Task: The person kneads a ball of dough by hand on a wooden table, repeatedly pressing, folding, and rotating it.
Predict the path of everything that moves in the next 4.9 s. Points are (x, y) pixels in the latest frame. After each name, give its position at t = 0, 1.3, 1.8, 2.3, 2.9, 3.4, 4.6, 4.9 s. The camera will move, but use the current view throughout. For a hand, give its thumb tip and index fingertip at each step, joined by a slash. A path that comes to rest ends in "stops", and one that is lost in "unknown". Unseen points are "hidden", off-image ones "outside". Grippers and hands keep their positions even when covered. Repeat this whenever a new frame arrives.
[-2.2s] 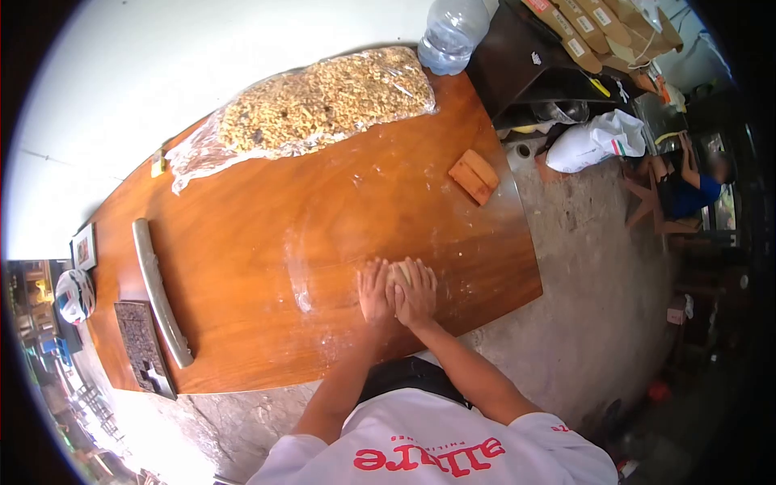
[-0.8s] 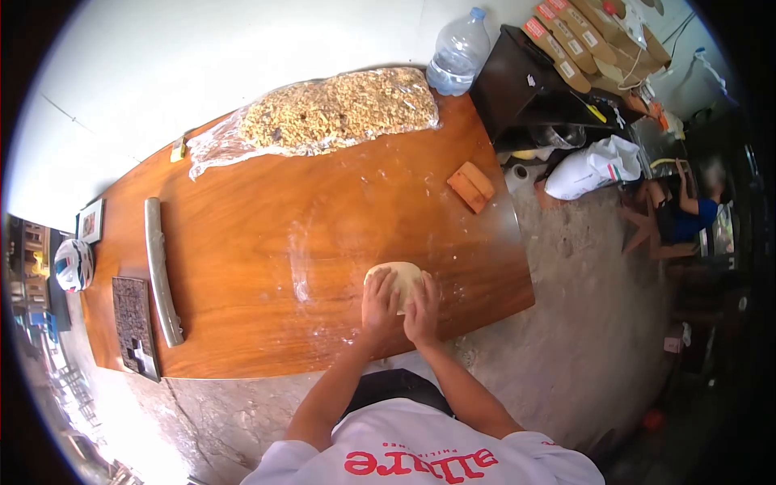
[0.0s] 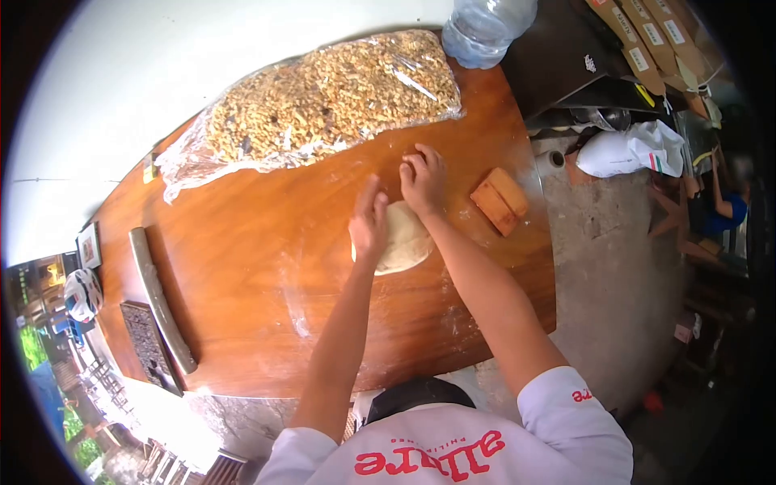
ball of pale dough: (395, 239) (384, 307) (395, 270) (383, 324) (382, 310) (390, 252) (396, 313) (390, 262)
left hand: (385, 200)/(377, 187) (373, 286)/(359, 261) (383, 271)/(369, 255) (351, 306)/(347, 289) (379, 308)/(368, 288) (361, 239)/(354, 222) (391, 314)/(387, 289) (370, 221)/(356, 199)
right hand: (407, 165)/(411, 154) (383, 296)/(383, 269) (391, 197)/(377, 191) (377, 354)/(375, 336) (382, 305)/(385, 281) (393, 160)/(383, 153) (397, 306)/(399, 284) (391, 202)/(397, 183)

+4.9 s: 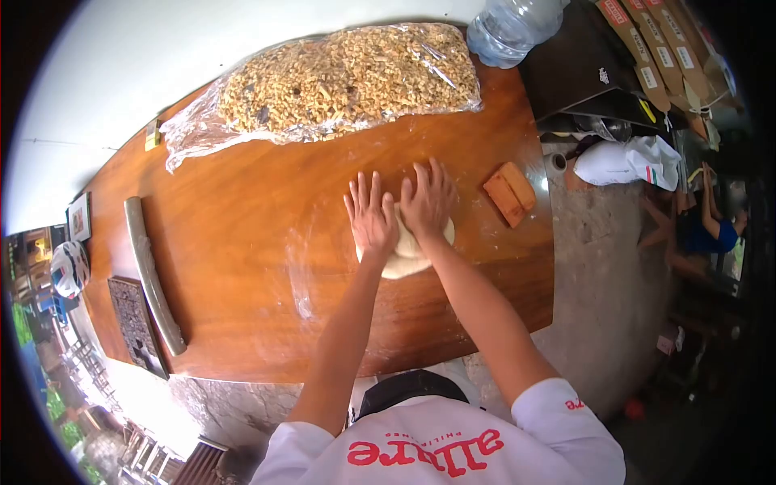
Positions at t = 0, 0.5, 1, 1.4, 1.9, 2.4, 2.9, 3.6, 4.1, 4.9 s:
ball of pale dough: (405, 242) (399, 277) (395, 330) (398, 289) (414, 243) (405, 331) (406, 309) (421, 263) (418, 329) (403, 229)
left hand: (389, 200)/(375, 177) (383, 283)/(371, 278) (397, 325)/(398, 309) (398, 262)/(391, 235) (392, 236)/(384, 221) (393, 305)/(389, 288) (400, 296)/(398, 273) (402, 275)/(395, 254) (407, 327)/(408, 306) (389, 200)/(374, 175)
right hand: (410, 184)/(416, 166) (395, 261)/(399, 237) (404, 335)/(411, 312) (408, 265)/(414, 241) (427, 157)/(420, 145) (403, 351)/(403, 335) (404, 307)/(407, 280) (427, 194)/(423, 181) (426, 338)/(434, 322) (392, 163)/(401, 137)

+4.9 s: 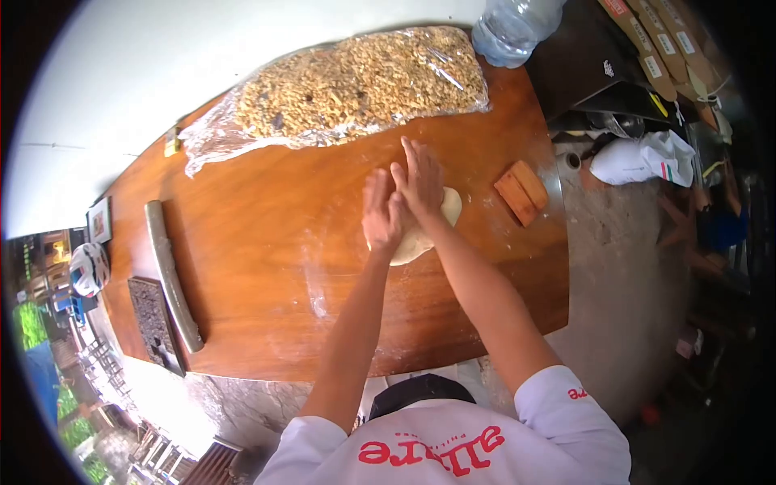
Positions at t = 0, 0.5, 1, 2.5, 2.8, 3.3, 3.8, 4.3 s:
ball of pale dough: (415, 228) (404, 279) (408, 315) (413, 324) (406, 327) (415, 245) (418, 266) (428, 332)
left hand: (400, 200)/(385, 177) (378, 271)/(370, 264) (410, 317)/(410, 299) (393, 306)/(394, 293) (406, 327)/(404, 307) (402, 188)/(389, 168) (401, 278)/(393, 268) (422, 315)/(420, 295)
right hand: (402, 164)/(410, 139) (405, 269)/(405, 250) (415, 324)/(417, 304) (398, 345)/(394, 331) (412, 324)/(416, 303) (422, 179)/(428, 163) (433, 222)/(429, 213) (421, 343)/(424, 325)

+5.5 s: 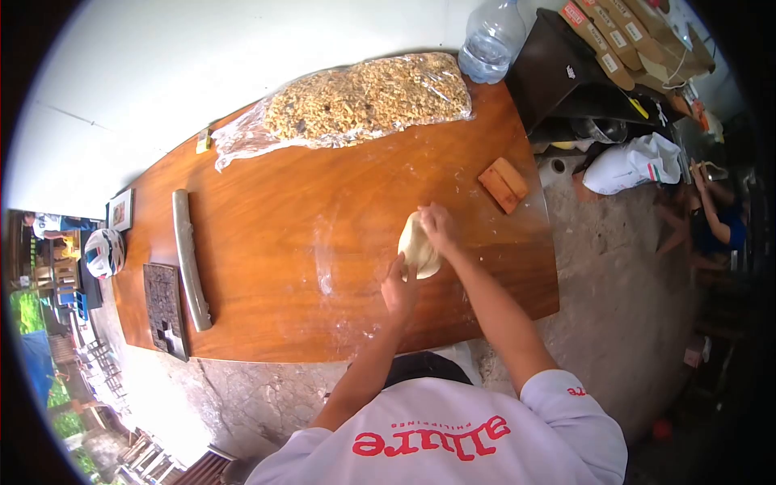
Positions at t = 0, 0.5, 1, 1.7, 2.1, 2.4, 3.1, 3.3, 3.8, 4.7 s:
ball of pale dough: (420, 246) (414, 292) (411, 214) (400, 268) (406, 284) (403, 260) (417, 217) (401, 251) (407, 318) (407, 235)
left hand: (411, 262)/(400, 253) (418, 291)/(419, 273) (396, 170)/(388, 157) (375, 272)/(376, 265) (404, 291)/(397, 269) (399, 240)/(394, 220) (406, 229)/(397, 213) (394, 293)/(391, 278) (370, 323)/(370, 315) (385, 181)/(375, 166)
right hand: (423, 212)/(423, 204) (417, 318)/(421, 296) (418, 172)/(426, 154) (401, 252)/(399, 244) (417, 294)/(420, 273) (408, 245)/(414, 225) (434, 154)/(427, 154) (397, 226)/(397, 226) (421, 338)/(409, 326) (403, 183)/(413, 167)

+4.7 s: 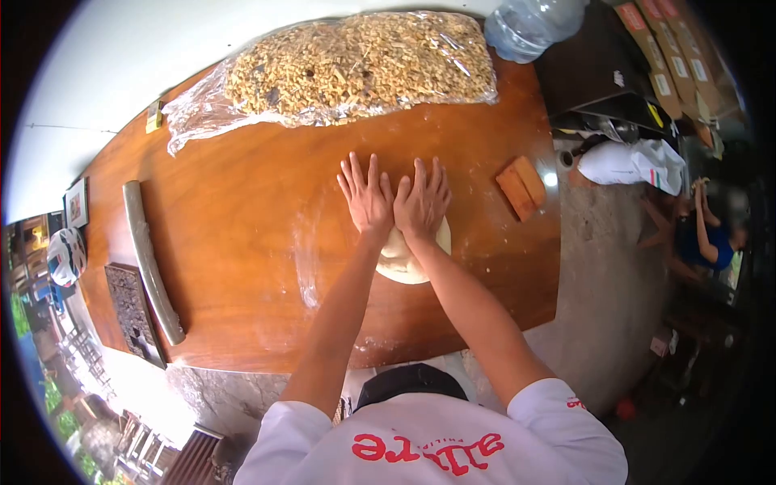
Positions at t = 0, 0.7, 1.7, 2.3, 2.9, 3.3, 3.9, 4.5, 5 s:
ball of pale dough: (410, 247) (394, 279) (399, 313) (405, 240) (412, 300) (389, 304) (374, 299) (382, 240) (405, 303)
left hand: (384, 176)/(372, 155) (368, 329)/(365, 307) (377, 300)/(363, 282) (387, 179)/(374, 155) (414, 336)/(402, 302) (361, 335)/(354, 310) (365, 300)/(352, 272) (355, 199)/(350, 180) (398, 333)/(395, 307)
right hand: (408, 181)/(422, 161) (394, 267)/(408, 242) (397, 316)/(408, 293) (401, 183)/(415, 160) (400, 309)/(404, 283) (392, 294)/(395, 276) (376, 308)/(377, 284) (362, 192)/(366, 166) (446, 301)/(448, 280)

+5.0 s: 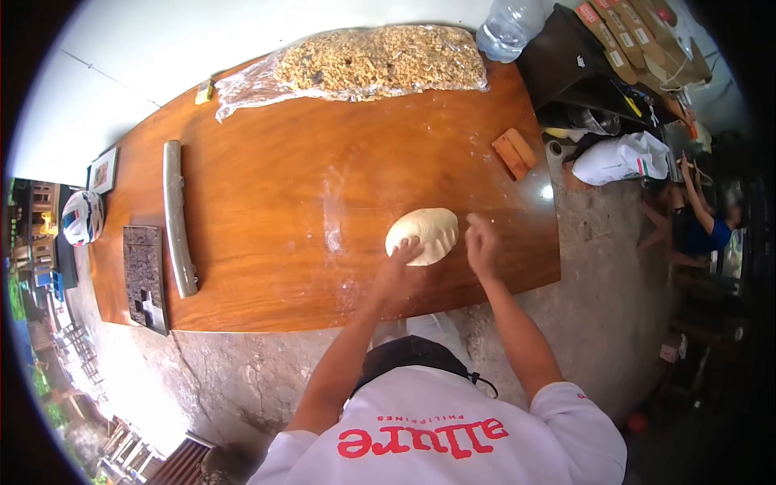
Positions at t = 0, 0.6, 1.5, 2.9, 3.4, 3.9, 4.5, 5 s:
ball of pale dough: (422, 236) (403, 255) (415, 171) (430, 226) (441, 166) (417, 235) (436, 247) (439, 167)
left hand: (416, 267)/(414, 242) (389, 271)/(379, 249) (405, 146)/(400, 141) (449, 226)/(437, 197) (431, 124)/(428, 113) (382, 245)/(382, 234) (456, 271)/(454, 242) (429, 120)/(415, 102)
right hand: (458, 233)/(459, 219) (412, 280)/(412, 257) (450, 125)/(446, 121) (439, 226)/(443, 209) (453, 113)/(448, 109) (400, 248)/(399, 224) (433, 268)/(444, 245) (437, 125)/(446, 111)

